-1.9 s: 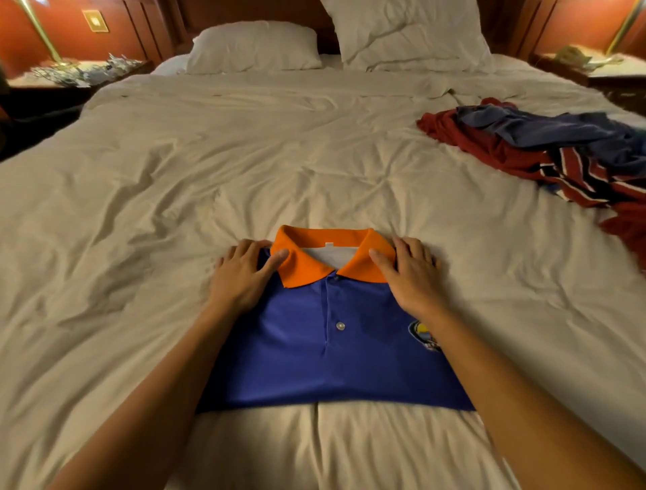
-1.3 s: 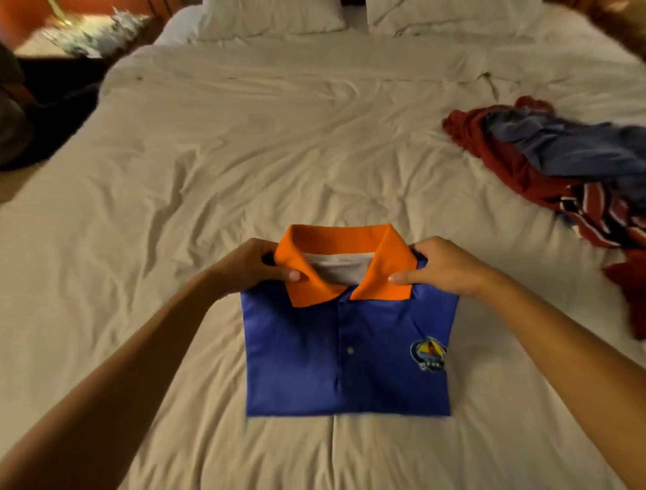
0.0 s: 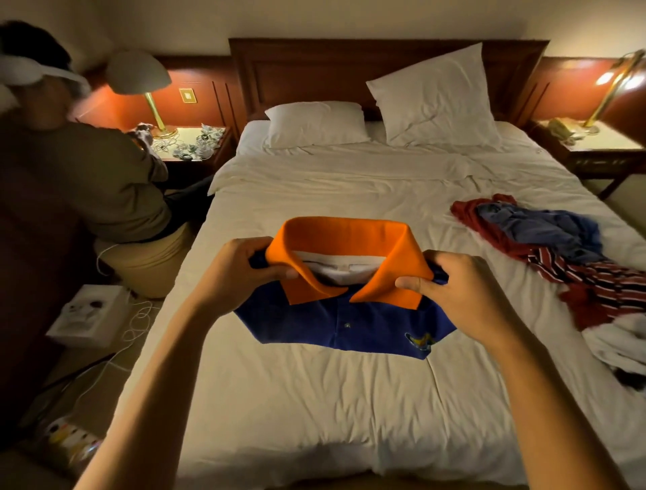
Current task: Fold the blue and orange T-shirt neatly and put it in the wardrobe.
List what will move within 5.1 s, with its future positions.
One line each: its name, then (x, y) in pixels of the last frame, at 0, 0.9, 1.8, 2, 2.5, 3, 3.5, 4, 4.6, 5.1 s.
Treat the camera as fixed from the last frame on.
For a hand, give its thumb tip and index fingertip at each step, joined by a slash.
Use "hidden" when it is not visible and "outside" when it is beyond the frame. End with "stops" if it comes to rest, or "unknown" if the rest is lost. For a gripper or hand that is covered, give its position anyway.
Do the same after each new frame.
blue polo shirt with orange collar: (343, 298) outside hidden hidden hidden hidden hidden hidden hidden hidden
left hand: (305, 268)/(293, 259) outside unknown
right hand: (395, 281)/(413, 283) outside unknown

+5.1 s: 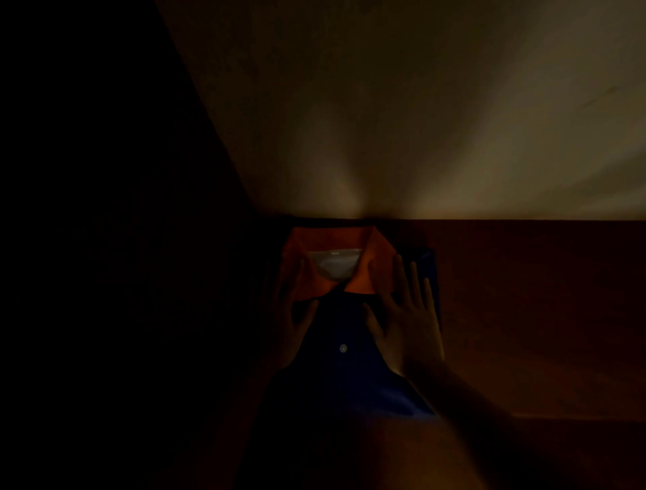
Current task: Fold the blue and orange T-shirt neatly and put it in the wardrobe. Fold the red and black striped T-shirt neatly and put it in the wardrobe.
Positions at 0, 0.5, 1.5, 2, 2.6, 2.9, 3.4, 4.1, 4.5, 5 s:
right hand: (367, 304)/(379, 266) (385, 302)/(387, 272) unknown

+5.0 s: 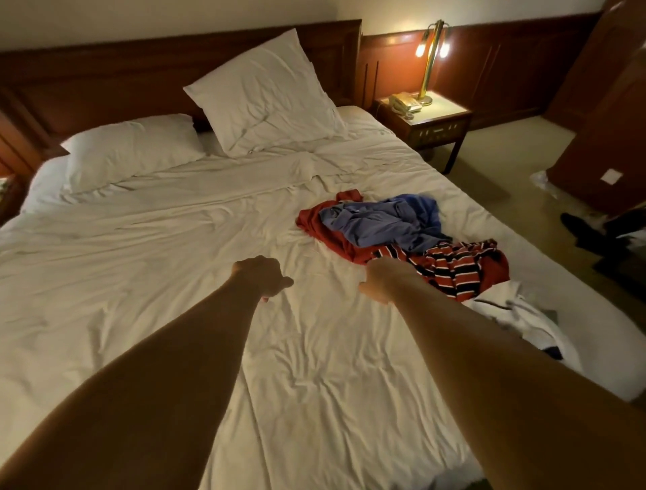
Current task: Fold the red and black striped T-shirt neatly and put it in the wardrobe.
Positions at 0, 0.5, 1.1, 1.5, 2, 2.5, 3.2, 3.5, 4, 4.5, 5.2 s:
red and black striped T-shirt: (446, 267) (446, 267) (451, 269) (442, 229) (304, 269) (150, 321) (228, 385) (273, 394) (293, 390) (272, 387) (273, 411)
left hand: (292, 278)/(272, 293) (422, 258)/(407, 260) (450, 256)/(453, 261) (428, 176)/(424, 185) (259, 200)/(262, 199) (119, 232)/(137, 230) (191, 333)/(194, 328) (218, 419)/(209, 386) (213, 388)/(220, 390) (202, 338)/(193, 321) (230, 436)/(232, 442)
right hand: (362, 280)/(372, 274) (489, 258)/(497, 263) (476, 250)/(478, 252) (496, 169)/(489, 178) (338, 205)/(338, 235) (177, 291)/(195, 300) (258, 386)/(263, 386) (303, 352)/(312, 342) (334, 353)/(346, 333) (299, 308)/(322, 306) (292, 460)/(303, 456)

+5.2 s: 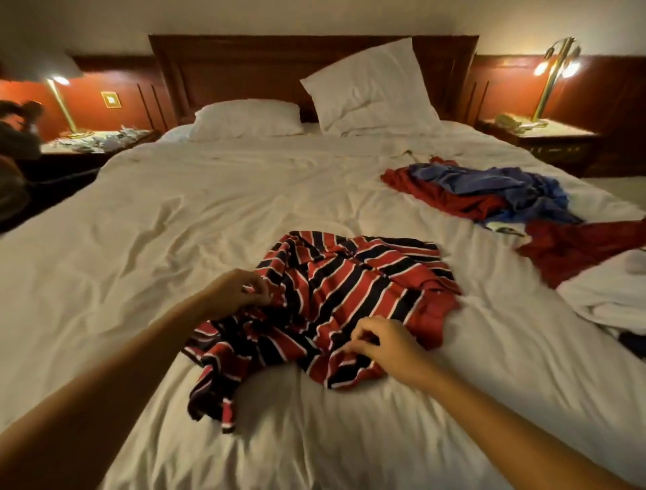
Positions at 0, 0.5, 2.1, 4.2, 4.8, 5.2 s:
red and black striped T-shirt: (323, 303) (316, 287) (308, 217) (287, 280) (280, 283) (283, 284)
left hand: (267, 303)/(268, 302) (284, 279)/(284, 263) outside (212, 313)/(180, 298) (139, 319)/(113, 311) (278, 316)/(266, 294)
right hand: (339, 344)/(355, 350) (420, 265)/(426, 268) outside/(451, 11) (373, 311)/(388, 294) (407, 320)/(420, 300) (387, 401)/(391, 380)

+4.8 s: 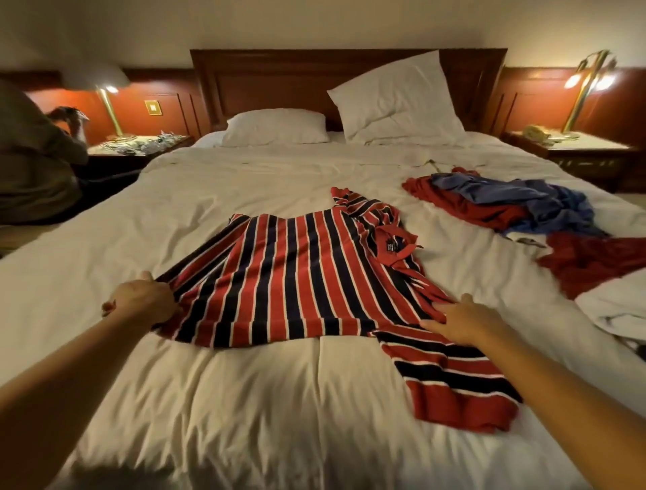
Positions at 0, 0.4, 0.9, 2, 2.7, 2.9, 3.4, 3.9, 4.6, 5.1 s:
red and black striped T-shirt: (301, 281) (305, 281) (299, 283) (309, 280) (303, 281) (303, 281) (303, 281) (303, 281) (284, 271) (283, 270)
left hand: (177, 302)/(154, 294) (299, 308)/(289, 288) (296, 298)/(284, 278) (286, 303)/(281, 281) (286, 304)/(281, 286) (287, 305)/(281, 288) (280, 295)/(275, 288) (227, 246)/(213, 237) (219, 192)/(212, 195) (205, 198)/(190, 189)
right hand: (421, 320)/(435, 303) (399, 390)/(403, 372) (393, 280)/(398, 268) (478, 295)/(479, 288) (478, 344)/(488, 327) (438, 408)/(425, 378) (376, 307)/(375, 311) (301, 270)/(311, 249) (296, 234)/(305, 223) (296, 235)/(307, 226)

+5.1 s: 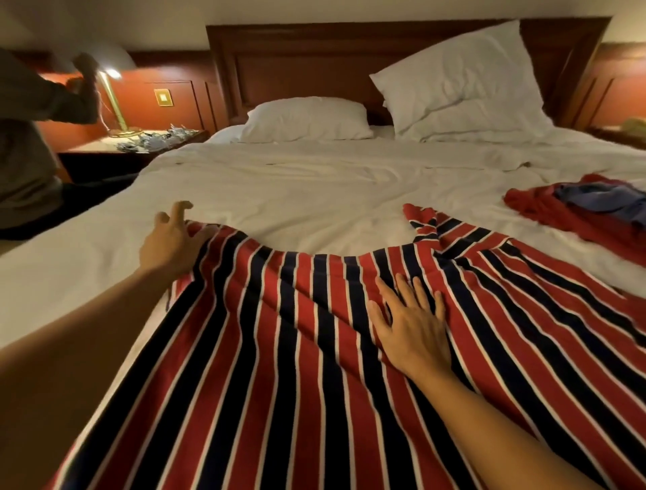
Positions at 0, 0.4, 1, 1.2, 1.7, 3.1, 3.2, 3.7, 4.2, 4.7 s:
red and black striped T-shirt: (343, 359) (368, 404) (389, 446) (381, 434) (388, 431) (369, 404) (369, 404) (362, 356) (356, 349) (366, 345)
left hand: (213, 225)/(189, 209) (202, 361)/(171, 311) (81, 438)/(101, 394) outside/(96, 453) (104, 432)/(99, 392) (278, 329)/(251, 292) (310, 338)/(289, 299) (361, 279)/(337, 251) (363, 265)/(344, 241) (362, 264)/(342, 243)
right hand: (372, 301)/(381, 276) (361, 388)/(363, 340) outside outside outside (400, 399)/(409, 350) (451, 373)/(455, 330) (498, 246)/(500, 235) (509, 227)/(518, 227) (392, 216)/(387, 229)

